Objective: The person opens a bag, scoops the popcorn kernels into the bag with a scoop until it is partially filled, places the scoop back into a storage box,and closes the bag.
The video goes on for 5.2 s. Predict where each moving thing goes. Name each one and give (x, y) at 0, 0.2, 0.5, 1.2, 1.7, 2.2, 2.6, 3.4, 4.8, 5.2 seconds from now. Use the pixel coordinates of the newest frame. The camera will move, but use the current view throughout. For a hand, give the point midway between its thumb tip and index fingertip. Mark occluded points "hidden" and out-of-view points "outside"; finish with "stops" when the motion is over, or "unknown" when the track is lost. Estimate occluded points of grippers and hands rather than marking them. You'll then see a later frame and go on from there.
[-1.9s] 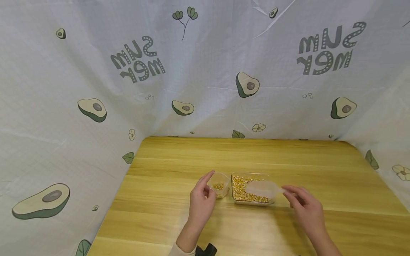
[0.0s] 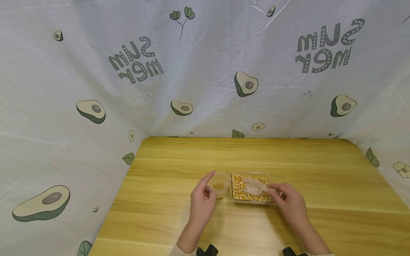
translucent plastic scoop: (257, 187) (257, 187) (256, 187) (257, 187) (256, 187) (256, 187) (258, 187) (259, 184) (243, 178) (240, 177)
right hand: (276, 192) (276, 192) (276, 191) (278, 191) (279, 191) (280, 191) (284, 191) (287, 187) (270, 178) (267, 176)

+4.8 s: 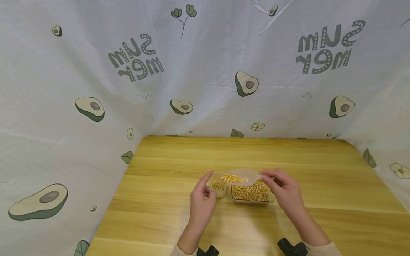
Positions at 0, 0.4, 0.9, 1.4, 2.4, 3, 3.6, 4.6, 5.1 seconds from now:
translucent plastic scoop: (243, 177) (241, 177) (238, 178) (238, 179) (236, 181) (241, 182) (257, 184) (261, 191) (267, 190)
right hand: (270, 177) (267, 176) (264, 175) (263, 174) (263, 181) (269, 183) (288, 188) (287, 196) (292, 194)

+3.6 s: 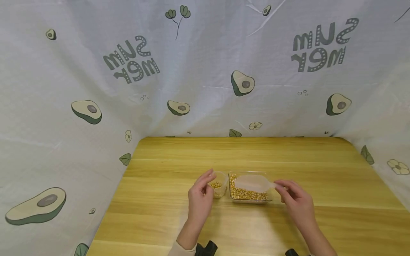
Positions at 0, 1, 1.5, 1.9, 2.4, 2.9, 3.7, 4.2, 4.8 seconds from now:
translucent plastic scoop: (255, 183) (259, 190) (265, 190) (267, 189) (261, 187) (256, 187) stops
right hand: (285, 187) (284, 194) (289, 193) (290, 192) (282, 192) (275, 193) (274, 193) (274, 192) (280, 192)

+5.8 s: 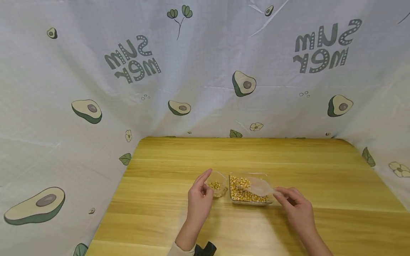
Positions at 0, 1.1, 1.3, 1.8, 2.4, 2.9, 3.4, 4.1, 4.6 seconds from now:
translucent plastic scoop: (258, 186) (249, 180) (244, 180) (239, 180) (235, 181) (234, 181) (234, 180) (234, 183) (236, 184)
right hand: (284, 193) (276, 187) (272, 186) (265, 184) (260, 183) (259, 180) (259, 181) (261, 188) (263, 189)

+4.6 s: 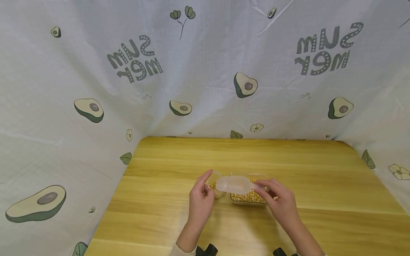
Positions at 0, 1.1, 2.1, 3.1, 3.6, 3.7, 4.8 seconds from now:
translucent plastic scoop: (237, 185) (255, 191) (268, 193) (258, 193) (256, 192) (255, 192) (254, 189)
right hand: (264, 190) (282, 194) (292, 191) (279, 196) stops

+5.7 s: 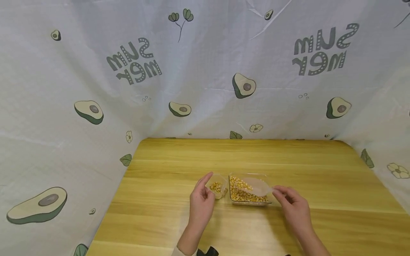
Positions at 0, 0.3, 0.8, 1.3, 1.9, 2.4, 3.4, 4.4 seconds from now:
translucent plastic scoop: (256, 187) (255, 184) (250, 179) (241, 180) (237, 180) (237, 180) (238, 182) (255, 182)
right hand: (282, 192) (282, 188) (276, 181) (268, 181) (262, 179) (262, 180) (264, 185) (283, 187)

